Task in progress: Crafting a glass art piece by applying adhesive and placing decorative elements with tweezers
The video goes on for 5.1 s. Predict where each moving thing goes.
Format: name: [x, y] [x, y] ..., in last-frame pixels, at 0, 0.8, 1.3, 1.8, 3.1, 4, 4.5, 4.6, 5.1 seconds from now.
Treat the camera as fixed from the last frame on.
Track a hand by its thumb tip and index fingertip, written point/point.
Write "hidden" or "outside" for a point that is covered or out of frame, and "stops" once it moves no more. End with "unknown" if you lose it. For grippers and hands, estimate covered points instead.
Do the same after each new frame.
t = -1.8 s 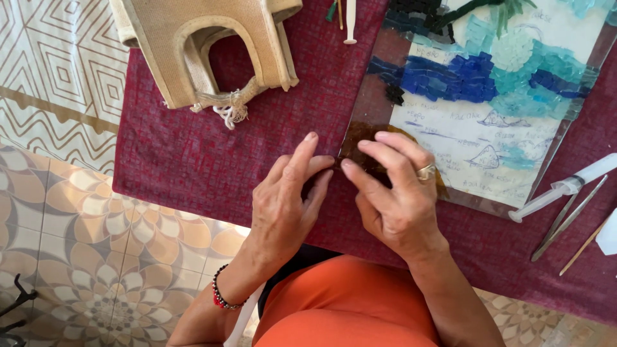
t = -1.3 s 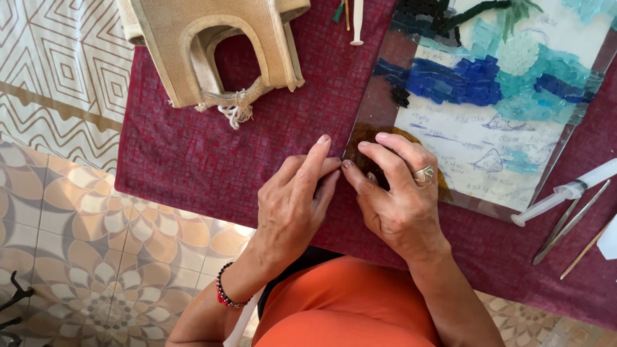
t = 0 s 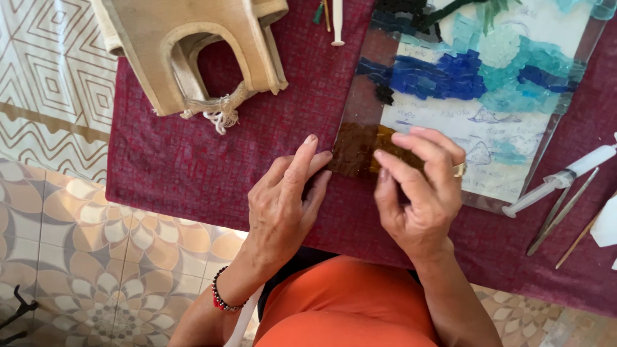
left hand: [325, 168]/[314, 138] [327, 166]/[315, 136] [324, 168]/[316, 140] [325, 169]/[316, 140] [325, 171]/[304, 138] [329, 177]/[308, 145] [314, 178]/[305, 148] [313, 180]/[307, 155] [309, 187]/[301, 150]
right hand: [385, 168]/[373, 153] [376, 173]/[364, 161] [353, 176]/[345, 151] [357, 172]/[339, 153] [351, 177]/[343, 158] [351, 179]/[339, 162] [360, 186]/[352, 164] [353, 192]/[345, 168] [350, 199]/[337, 163]

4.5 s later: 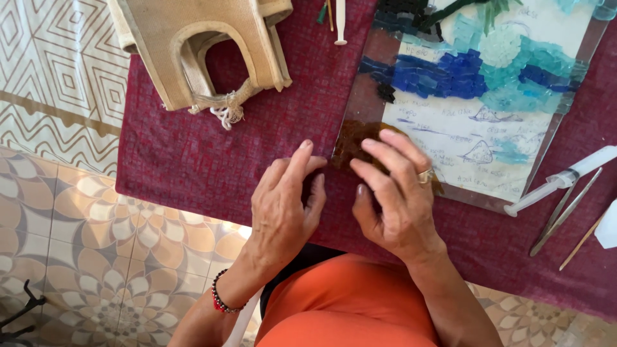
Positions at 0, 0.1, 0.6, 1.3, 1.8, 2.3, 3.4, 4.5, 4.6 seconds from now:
left hand: [318, 174]/[308, 144] [317, 177]/[310, 151] [313, 184]/[305, 147] [317, 208]/[331, 184] [340, 183]/[353, 170] [347, 178]/[356, 169] [343, 209]/[345, 199] [333, 176]/[345, 171] [336, 176]/[348, 173]
right hand: [362, 181]/[354, 160] [355, 187]/[348, 164] [352, 195]/[340, 160] [368, 181]/[372, 171] [365, 178]/[370, 174] [365, 169]/[364, 168] [368, 182]/[368, 184] [387, 175]/[382, 165] [387, 175]/[381, 166]

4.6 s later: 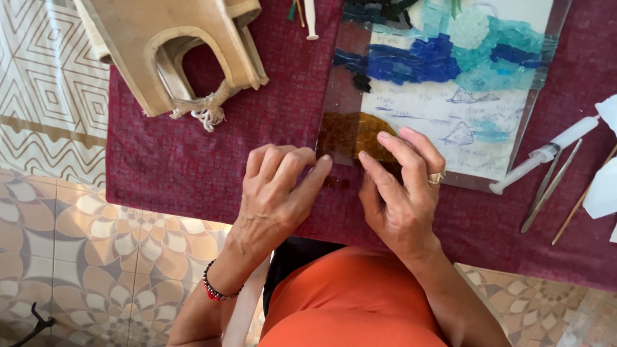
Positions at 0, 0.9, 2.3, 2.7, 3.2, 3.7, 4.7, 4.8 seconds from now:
left hand: [315, 165]/[327, 162] [314, 154]/[329, 149] [328, 161]/[329, 153] [338, 159]/[340, 150] [325, 159]/[338, 157] [326, 171]/[332, 174] [321, 170]/[323, 171] [320, 168]/[322, 169]
right hand: [366, 161]/[359, 153] [344, 157]/[343, 155] [350, 176]/[349, 171] [362, 171]/[359, 165] stops

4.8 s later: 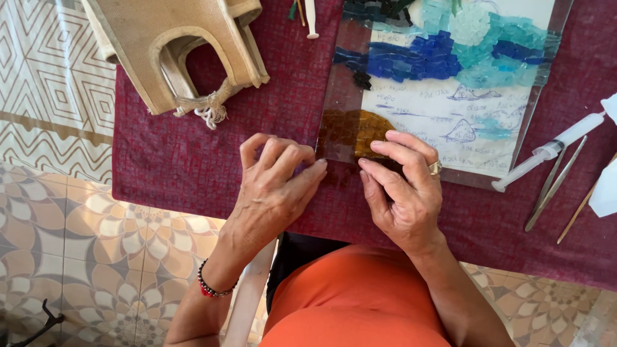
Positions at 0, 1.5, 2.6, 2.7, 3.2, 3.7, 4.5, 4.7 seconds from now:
left hand: [319, 165]/[321, 166] [327, 162]/[336, 140] [328, 165]/[342, 145] [328, 165]/[343, 146] [312, 158]/[327, 142] [319, 154]/[326, 145] [326, 151]/[333, 148] [326, 146]/[331, 145]
right hand: [364, 167]/[359, 162] [357, 162]/[359, 138] [352, 178]/[347, 159] [353, 176]/[348, 157] [352, 162]/[350, 148] [345, 152]/[343, 147] [341, 146]/[343, 148] [343, 144]/[343, 145]

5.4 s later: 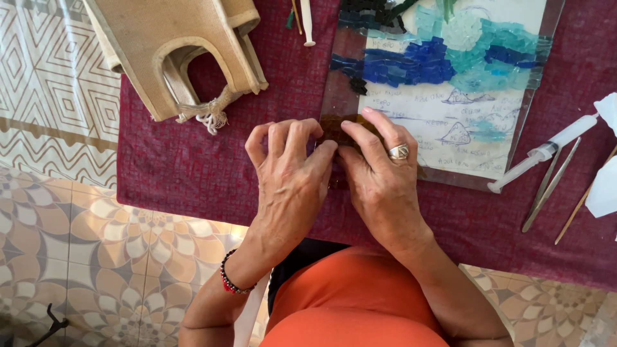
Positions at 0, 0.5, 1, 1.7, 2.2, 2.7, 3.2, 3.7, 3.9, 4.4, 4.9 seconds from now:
left hand: [325, 148]/[328, 151] [322, 147]/[328, 148] [332, 146]/[336, 152] [324, 171]/[332, 171] [321, 170]/[329, 174] [326, 162]/[319, 173] [324, 163]/[323, 169] [293, 155]/[307, 133] [300, 157]/[311, 131] [303, 150]/[311, 133] [307, 152]/[317, 133]
right hand: [341, 145]/[340, 147] [346, 142]/[344, 139] [347, 165]/[350, 163] [343, 160]/[344, 149] [341, 163]/[344, 151] [339, 167]/[342, 170] [345, 167]/[347, 165] [353, 162]/[343, 132] [342, 158]/[333, 128] [337, 157]/[331, 133] [355, 161]/[352, 130]

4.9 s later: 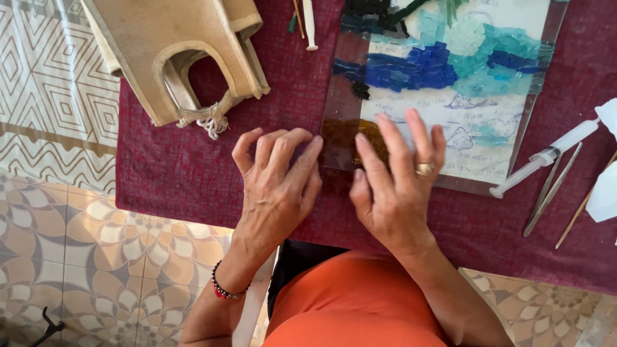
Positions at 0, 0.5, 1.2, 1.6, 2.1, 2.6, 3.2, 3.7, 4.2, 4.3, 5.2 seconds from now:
left hand: [311, 158]/[321, 139] [326, 160]/[335, 143] [327, 162]/[334, 142] [327, 162]/[338, 142] [328, 168]/[338, 149] [330, 171]/[342, 150] [348, 166]/[355, 143] [342, 166]/[351, 146] stops
right hand: [359, 167]/[356, 136] [353, 161]/[346, 134] [367, 169]/[356, 146] [349, 168]/[343, 149] [347, 174]/[340, 154] [366, 173]/[359, 149] [374, 169]/[355, 158] [377, 166]/[355, 157] [381, 175]/[372, 175] [378, 175]/[370, 175] [382, 171]/[374, 170]

